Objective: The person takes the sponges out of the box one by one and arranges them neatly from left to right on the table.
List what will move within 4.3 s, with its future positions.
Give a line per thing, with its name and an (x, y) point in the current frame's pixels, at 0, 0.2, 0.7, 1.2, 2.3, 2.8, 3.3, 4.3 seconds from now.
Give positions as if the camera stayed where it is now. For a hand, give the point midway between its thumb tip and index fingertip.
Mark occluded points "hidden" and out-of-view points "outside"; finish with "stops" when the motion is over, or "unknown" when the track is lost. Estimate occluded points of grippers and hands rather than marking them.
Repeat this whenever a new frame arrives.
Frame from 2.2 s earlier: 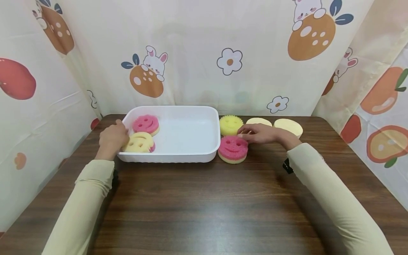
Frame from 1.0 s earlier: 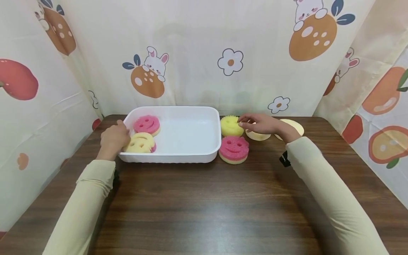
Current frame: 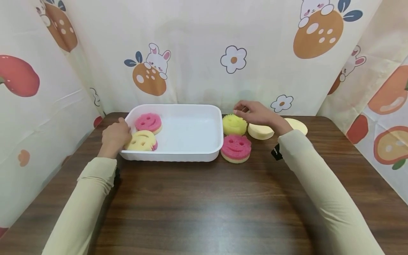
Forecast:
right hand: (235, 112) (232, 110) (227, 109) (223, 108) (212, 107) (209, 108) (204, 106) (191, 106)

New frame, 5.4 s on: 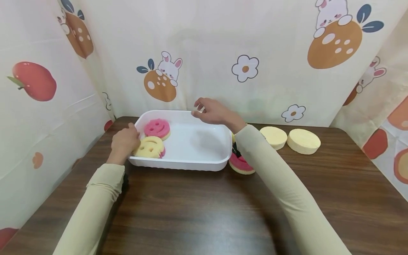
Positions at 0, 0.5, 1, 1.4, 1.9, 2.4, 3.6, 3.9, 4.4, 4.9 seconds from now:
right hand: (193, 110) (190, 109) (184, 109) (182, 110) (179, 113) (175, 119) (170, 124) (169, 124) (165, 124) (162, 127)

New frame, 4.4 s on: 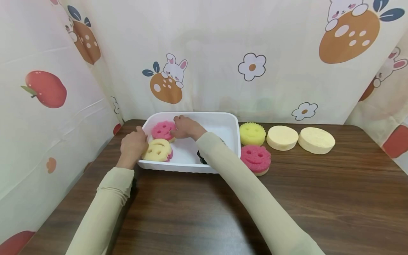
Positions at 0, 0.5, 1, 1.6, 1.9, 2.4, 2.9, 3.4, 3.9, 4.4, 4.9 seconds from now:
pink and yellow smiley sponge: (164, 131) (164, 131) (164, 131) (163, 130) (163, 130) (162, 130) (162, 129) (164, 129) (169, 128) (169, 124) (173, 120)
right hand: (172, 126) (169, 129) (168, 130) (167, 129) (167, 127) (168, 126) (167, 125) (169, 124) (173, 121) (173, 115) (178, 112)

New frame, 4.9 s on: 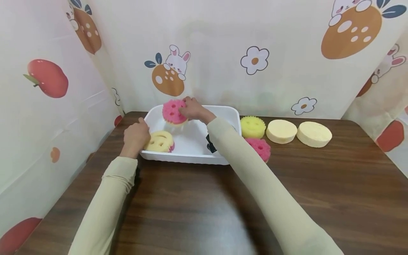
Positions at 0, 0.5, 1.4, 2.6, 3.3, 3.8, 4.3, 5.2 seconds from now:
pink and yellow smiley sponge: (175, 113) (178, 111) (185, 110) (204, 118) (212, 121) (223, 122) (235, 122) (253, 126)
right hand: (180, 105) (183, 104) (189, 103) (210, 111) (220, 114) (230, 114) (243, 114) (264, 118)

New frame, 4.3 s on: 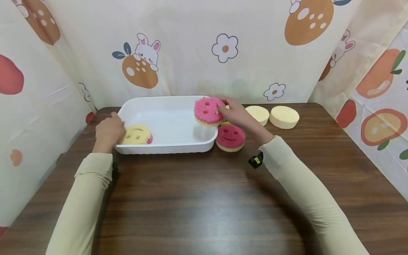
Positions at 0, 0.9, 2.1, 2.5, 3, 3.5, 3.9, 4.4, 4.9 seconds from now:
pink and yellow smiley sponge: (210, 111) (227, 113) (251, 122) (257, 123) (260, 127) (261, 128) (262, 128) (263, 130) (263, 132)
right hand: (217, 103) (237, 105) (261, 113) (268, 115) (270, 118) (272, 120) (272, 119) (273, 121) (273, 123)

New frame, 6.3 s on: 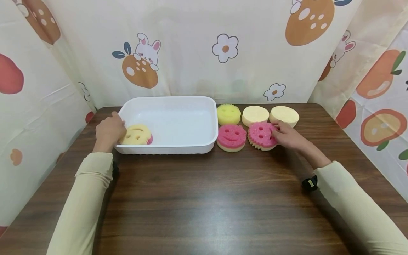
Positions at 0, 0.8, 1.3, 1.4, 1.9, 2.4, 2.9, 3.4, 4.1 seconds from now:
right hand: (272, 128) (273, 126) (272, 123) (272, 122) (268, 116) (256, 109) (243, 103) (231, 102) (213, 99)

